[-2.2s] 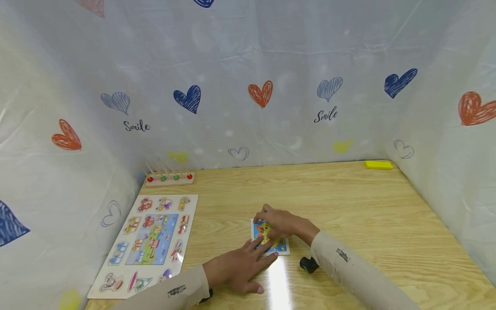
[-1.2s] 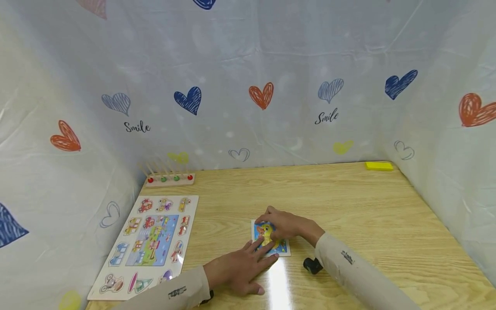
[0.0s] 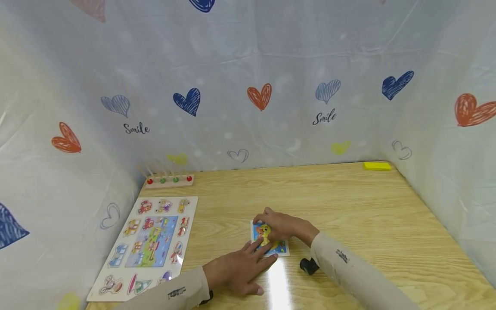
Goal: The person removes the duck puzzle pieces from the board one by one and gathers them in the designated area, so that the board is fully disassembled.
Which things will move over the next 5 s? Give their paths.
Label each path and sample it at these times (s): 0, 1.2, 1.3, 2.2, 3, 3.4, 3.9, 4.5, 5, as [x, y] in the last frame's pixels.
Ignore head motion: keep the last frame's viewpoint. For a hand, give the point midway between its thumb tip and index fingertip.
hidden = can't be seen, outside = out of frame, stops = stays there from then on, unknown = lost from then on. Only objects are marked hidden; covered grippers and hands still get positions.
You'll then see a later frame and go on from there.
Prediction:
blue puzzle piece with orange beak: [258, 229] [258, 229] [258, 229] [258, 229] [258, 226] [259, 227] [266, 221] [280, 212] [290, 208]
right hand: [259, 231] [259, 232] [259, 232] [254, 228] [252, 228] [253, 229] [259, 221] [277, 211] [287, 206]

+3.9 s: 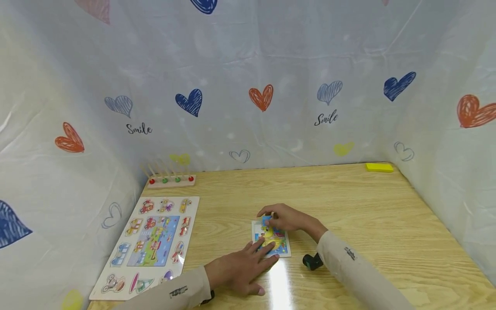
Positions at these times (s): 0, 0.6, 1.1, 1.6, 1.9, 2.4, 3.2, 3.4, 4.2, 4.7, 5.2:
blue puzzle piece with orange beak: [267, 221] [282, 213] [292, 209] [295, 204] stops
right hand: [260, 221] [278, 211] [288, 207] [293, 202] [293, 201] [294, 202] [295, 202] [295, 202] [275, 219] [266, 232] [264, 233]

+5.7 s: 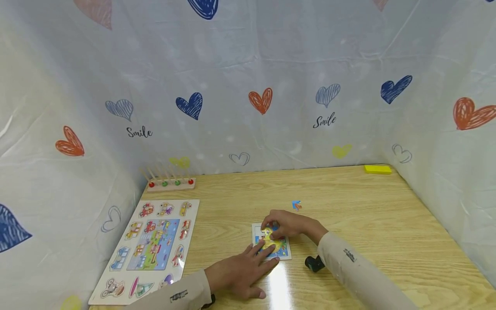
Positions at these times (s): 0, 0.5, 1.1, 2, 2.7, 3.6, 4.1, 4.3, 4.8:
puzzle piece with yellow duck head: [268, 231] [269, 230] [268, 230] [275, 218] [289, 212] [308, 205] [313, 202] stops
right hand: [264, 235] [264, 233] [263, 234] [270, 219] [285, 211] [306, 204] stops

